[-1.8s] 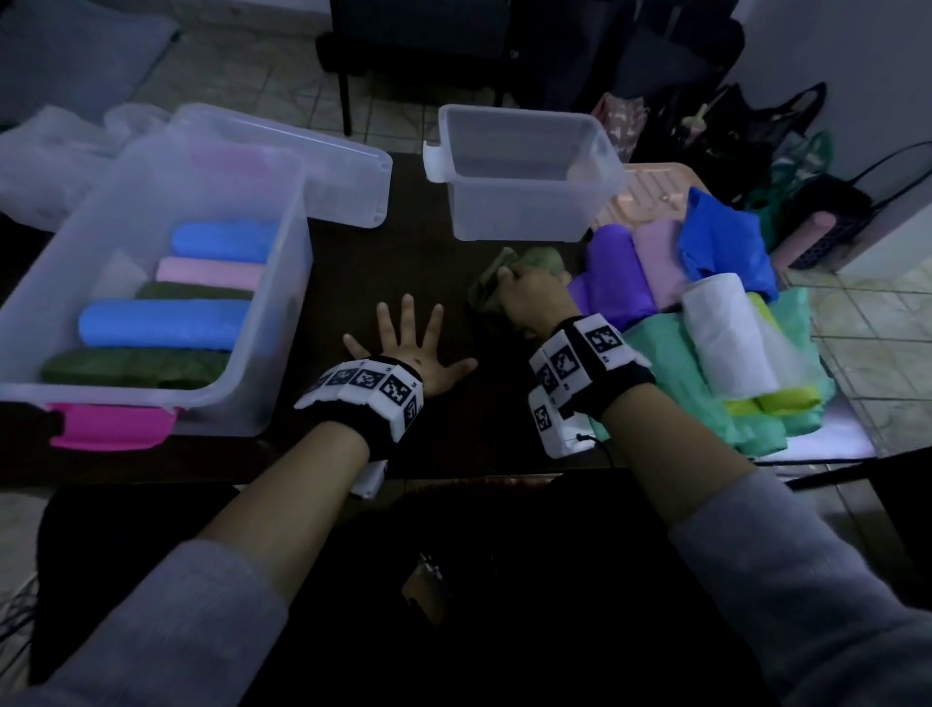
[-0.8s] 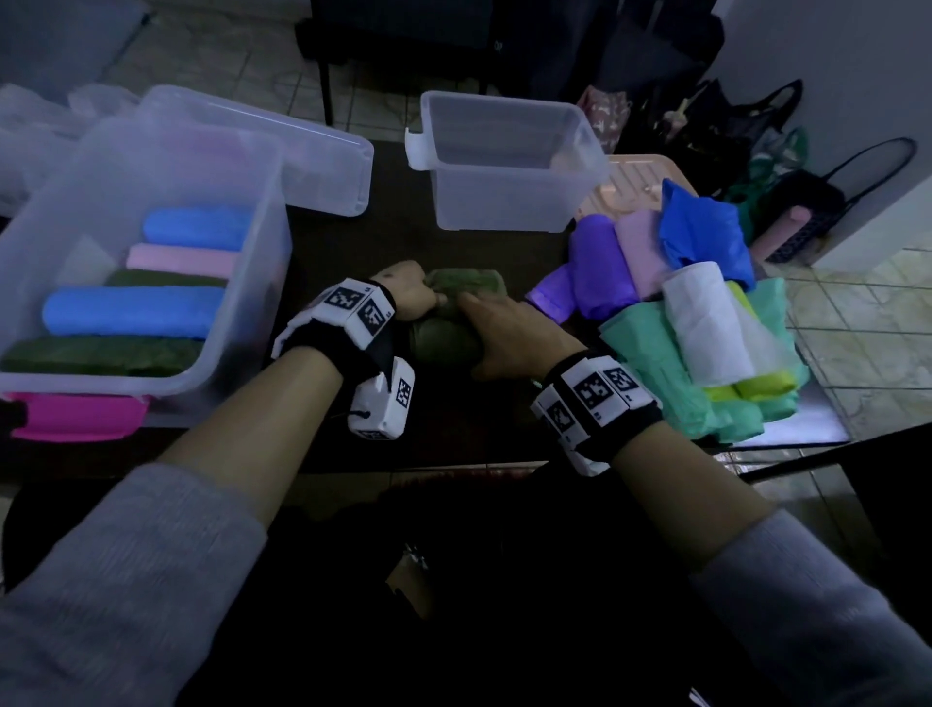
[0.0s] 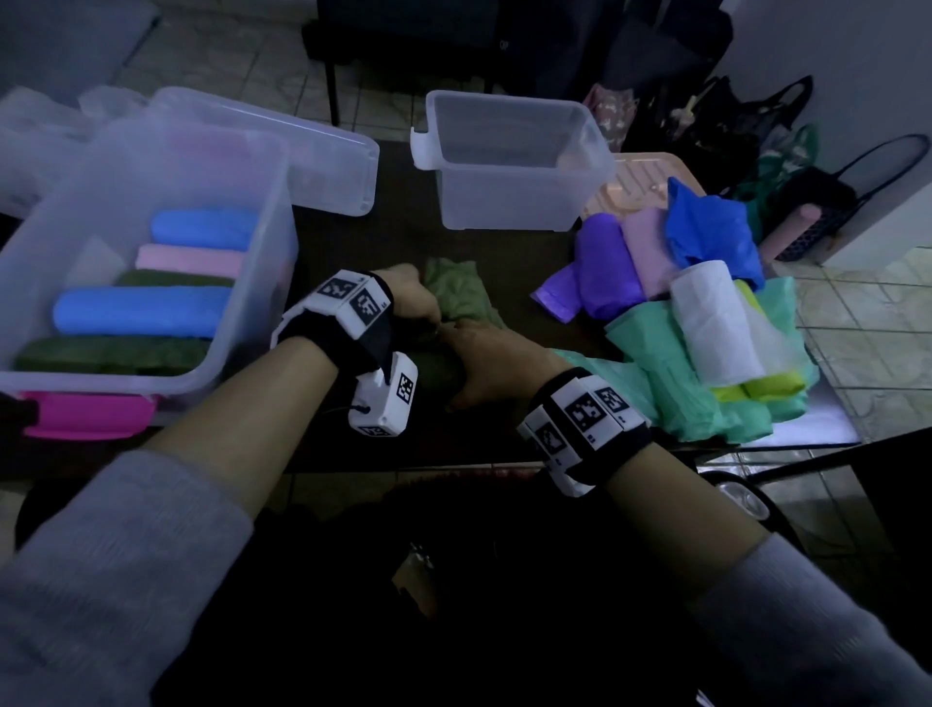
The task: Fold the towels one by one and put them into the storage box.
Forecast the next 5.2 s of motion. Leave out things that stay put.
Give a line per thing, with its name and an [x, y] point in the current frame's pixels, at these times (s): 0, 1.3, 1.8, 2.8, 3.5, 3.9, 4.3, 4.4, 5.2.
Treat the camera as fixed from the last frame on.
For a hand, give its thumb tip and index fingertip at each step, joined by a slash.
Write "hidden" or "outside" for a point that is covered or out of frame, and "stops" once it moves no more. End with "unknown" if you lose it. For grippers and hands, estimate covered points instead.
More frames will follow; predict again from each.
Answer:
dark green towel: [453, 319] [438, 318] [440, 323] [441, 302] [446, 310] [449, 305] [455, 311] [456, 314] [437, 319]
left hand: [442, 328]/[420, 310] [453, 334]/[462, 289] [448, 335]/[460, 290] [429, 381]/[443, 323] [443, 385]/[446, 330] [435, 350]/[436, 326] [425, 349]/[434, 324] [434, 365]/[445, 331] [417, 355]/[426, 333]
right hand: [441, 408]/[432, 341] [440, 405]/[424, 355] [440, 415]/[428, 357] [435, 368]/[438, 339] [460, 390]/[465, 338] [441, 372]/[459, 314] [458, 345]/[458, 324] [458, 360]/[459, 328] [445, 360]/[441, 304]

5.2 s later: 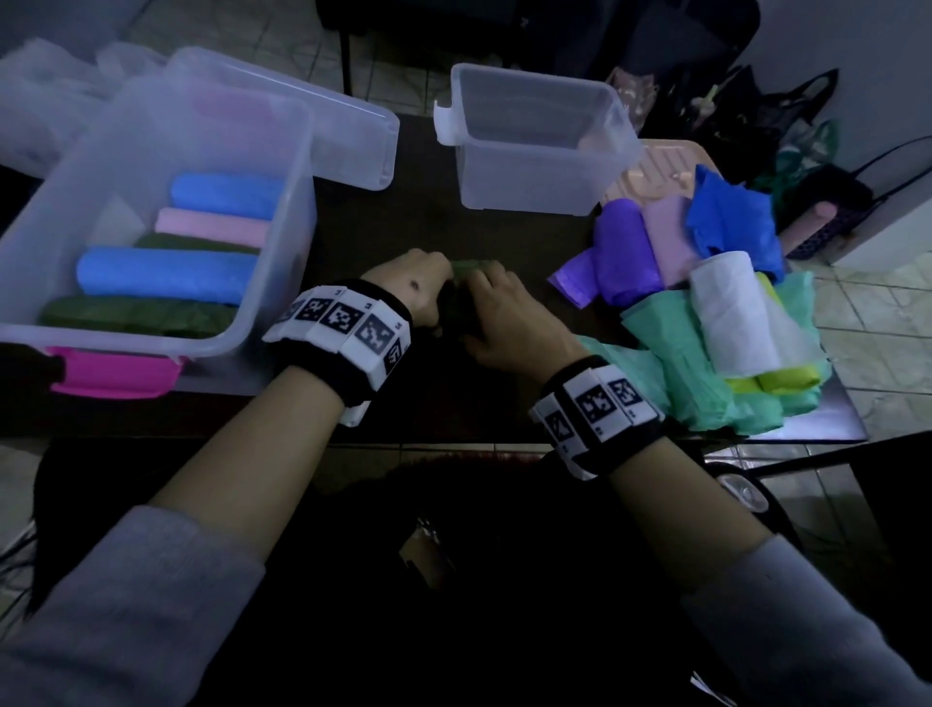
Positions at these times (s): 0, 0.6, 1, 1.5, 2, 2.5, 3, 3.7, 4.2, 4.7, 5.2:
dark green towel: [456, 297] [459, 325] [455, 324] [453, 324] [395, 209] [196, 100] [148, 86] [132, 207] [103, 207] [200, 216] [200, 216]
large clear storage box with pink latches: [160, 238] [160, 238] [160, 238] [160, 238] [160, 238] [198, 237] [175, 229] [158, 200] [171, 204] [203, 207] [223, 221]
left hand: [435, 333]/[444, 311] [440, 347]/[451, 304] [442, 345]/[453, 302] [444, 341]/[453, 301] [254, 24]/[263, 35] [112, 134]/[90, 155] [75, 105]/[100, 134] [15, 50]/[39, 100] [25, 62]/[47, 113] [86, 82]/[98, 110] [141, 108]/[103, 107]
right hand: [463, 339]/[461, 282] [452, 361]/[457, 309] [443, 371]/[457, 310] [438, 355]/[453, 315] [375, 236]/[401, 234] [169, 119]/[223, 123] [120, 112]/[188, 66] [106, 203]/[160, 179] [98, 183]/[103, 168] [287, 163]/[298, 155] [309, 173]/[315, 181]

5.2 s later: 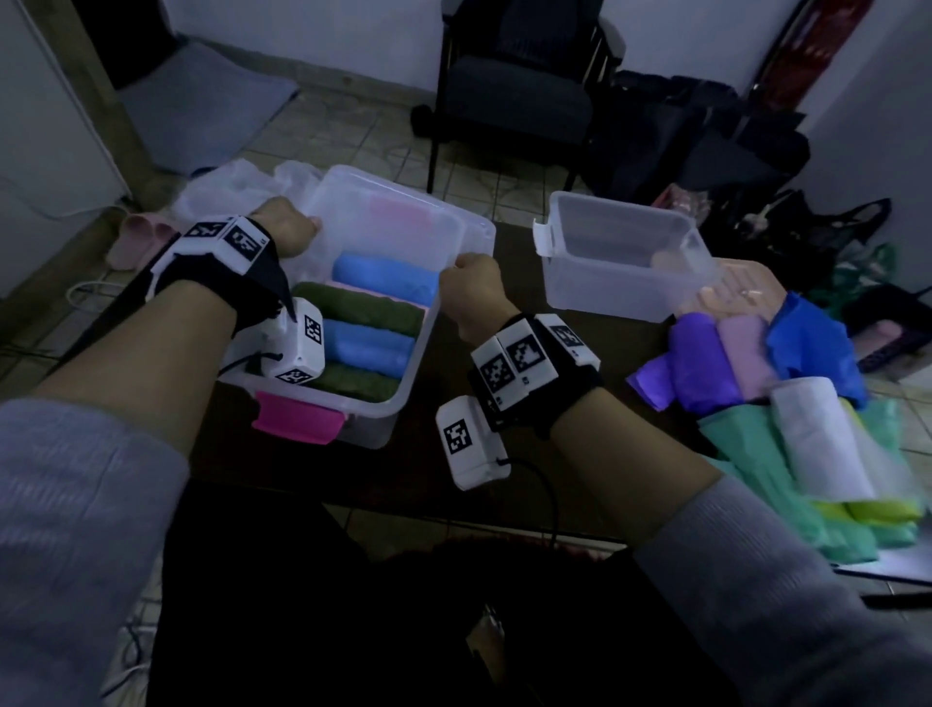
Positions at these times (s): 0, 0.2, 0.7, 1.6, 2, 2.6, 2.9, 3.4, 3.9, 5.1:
dark blue towel: [814, 346] [814, 346] [814, 346] [814, 346] [803, 328] [781, 309] [693, 305] [575, 363] [546, 371] [538, 375]
large clear storage box with pink latches: [357, 306] [358, 305] [354, 308] [325, 309] stops
left hand: [317, 218]/[284, 213] [318, 221]/[285, 213] [346, 205]/[311, 199] [579, 422]/[552, 385] [586, 427]/[554, 378] [586, 428]/[554, 379] [588, 428]/[555, 379] [564, 351]/[542, 382] [530, 366]/[530, 367] [544, 366]/[505, 358]
right hand: [445, 280]/[443, 284] [443, 284]/[436, 287] [457, 277]/[467, 266] [789, 397]/[836, 384] [796, 326]/[849, 331] [786, 332]/[838, 325] [694, 325]/[724, 315] [565, 379]/[608, 371] [550, 363]/[560, 369] [559, 440]/[540, 375]

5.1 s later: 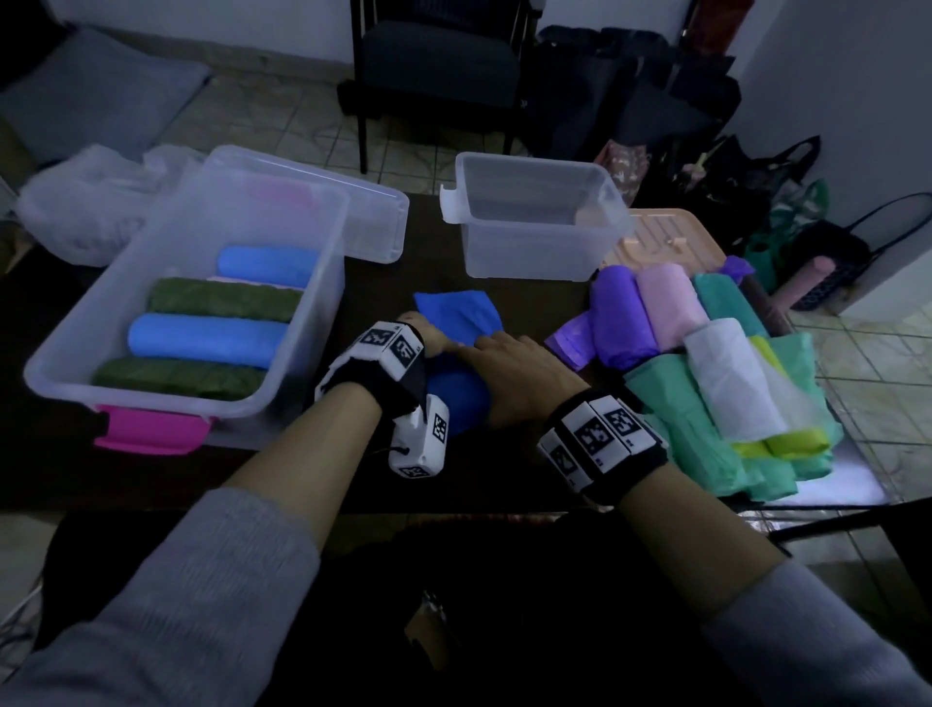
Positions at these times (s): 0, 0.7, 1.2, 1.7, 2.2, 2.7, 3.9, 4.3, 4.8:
dark blue towel: [457, 350] [453, 323] [437, 350] [439, 357] [439, 360] [444, 359] [456, 353] [446, 371] [450, 369]
left hand: [460, 340]/[423, 335] [438, 253]/[410, 227] [463, 363]/[462, 317] [459, 375]/[467, 324] [452, 374]/[467, 320] [446, 362]/[438, 361] [444, 393]/[450, 359] [450, 388]/[446, 385] [435, 392]/[438, 356]
right hand: [475, 414]/[452, 349] [456, 430]/[434, 381] [455, 437]/[436, 390] [455, 448]/[433, 397] [454, 447]/[439, 389] [452, 423]/[451, 387] [450, 408]/[454, 354] [454, 427]/[451, 376] [451, 401]/[447, 353]

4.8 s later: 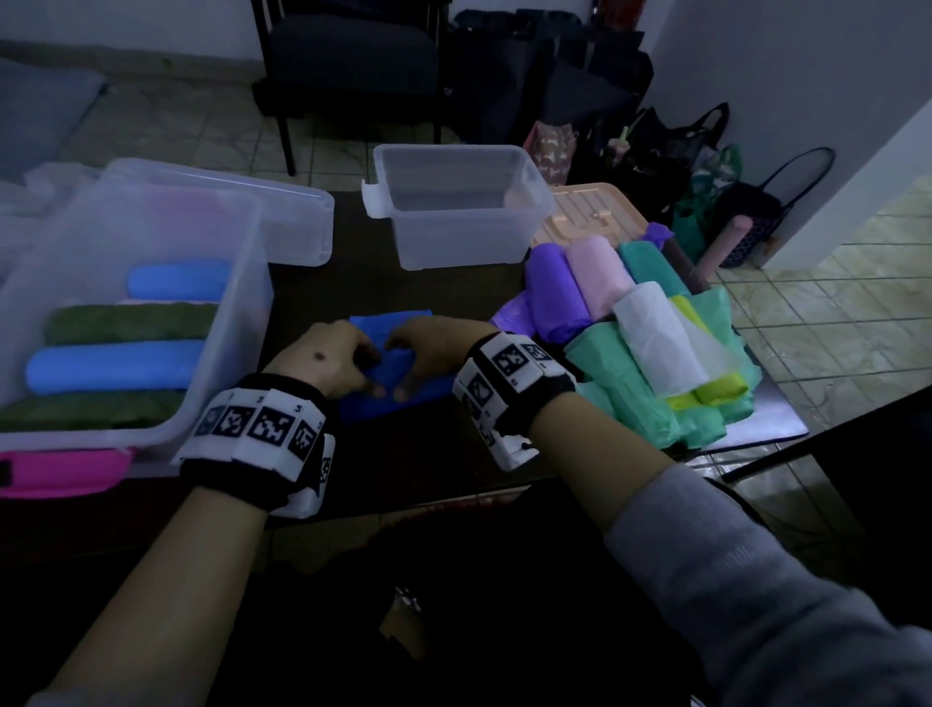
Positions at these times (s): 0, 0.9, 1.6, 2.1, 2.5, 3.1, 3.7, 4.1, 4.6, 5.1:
dark blue towel: [390, 364] [394, 393] [395, 384] [397, 369] [399, 383] [324, 259] [154, 273] [143, 287] [158, 285] [156, 282]
left hand: [377, 390]/[378, 353] [383, 367]/[392, 337] [396, 361]/[396, 352] [372, 401]/[389, 346] [369, 405]/[396, 357] [183, 164]/[180, 133] [35, 273]/[43, 253] [38, 273]/[45, 255] [35, 273]/[42, 258] [150, 192]/[118, 165]
right hand: [395, 396]/[387, 349] [404, 421]/[379, 364] [398, 412]/[401, 372] [390, 408]/[402, 346] [386, 422]/[411, 371] [298, 284]/[322, 259] [124, 296]/[172, 259] [113, 280]/[175, 267] [96, 327]/[129, 260] [196, 236]/[198, 212]

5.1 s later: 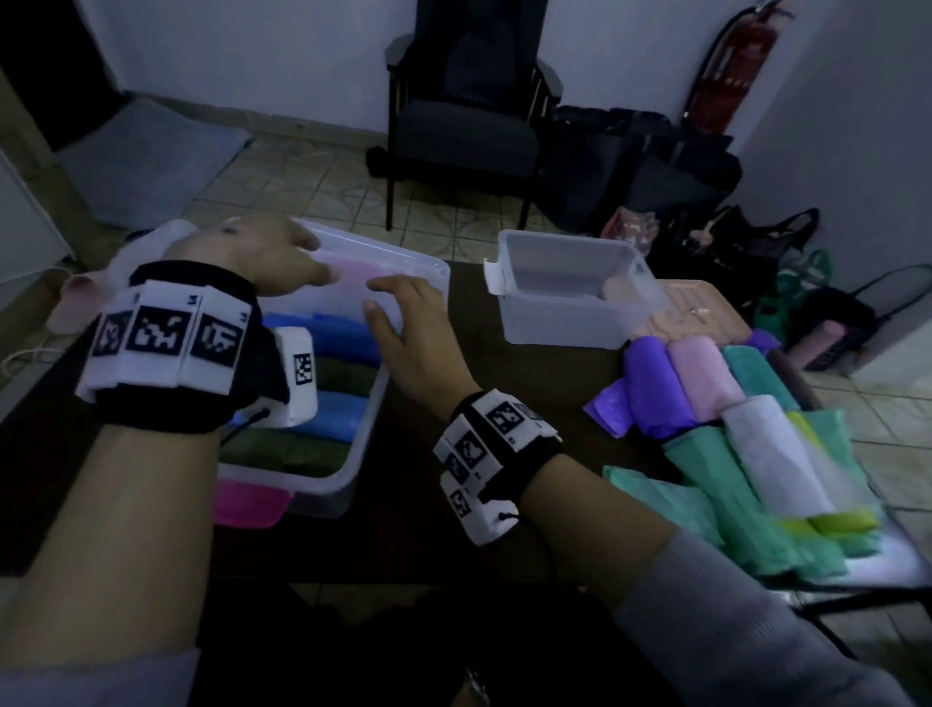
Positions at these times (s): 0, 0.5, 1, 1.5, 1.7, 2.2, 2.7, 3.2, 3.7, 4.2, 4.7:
light pink towel: [705, 376] [696, 371] [688, 365] [681, 359] [678, 329] [542, 383] [520, 405] [510, 411] [499, 410] [509, 416] [496, 410]
left hand: [349, 268]/[320, 240] [566, 448]/[532, 396] [564, 475]/[534, 420] [565, 476]/[534, 420] [564, 476]/[533, 421] [546, 486]/[519, 414] [526, 467]/[513, 416] [505, 410]/[492, 410] [509, 383]/[479, 355] [494, 397]/[488, 403] [509, 384]/[471, 382]
right hand: [373, 306]/[374, 284] [679, 349]/[710, 331] [681, 417]/[689, 388] [669, 386]/[682, 367] [662, 347]/[709, 338] [542, 411]/[571, 382] [526, 385]/[522, 423] [534, 425]/[516, 375] [526, 421]/[518, 384] [531, 387]/[531, 371] [529, 433]/[524, 396]

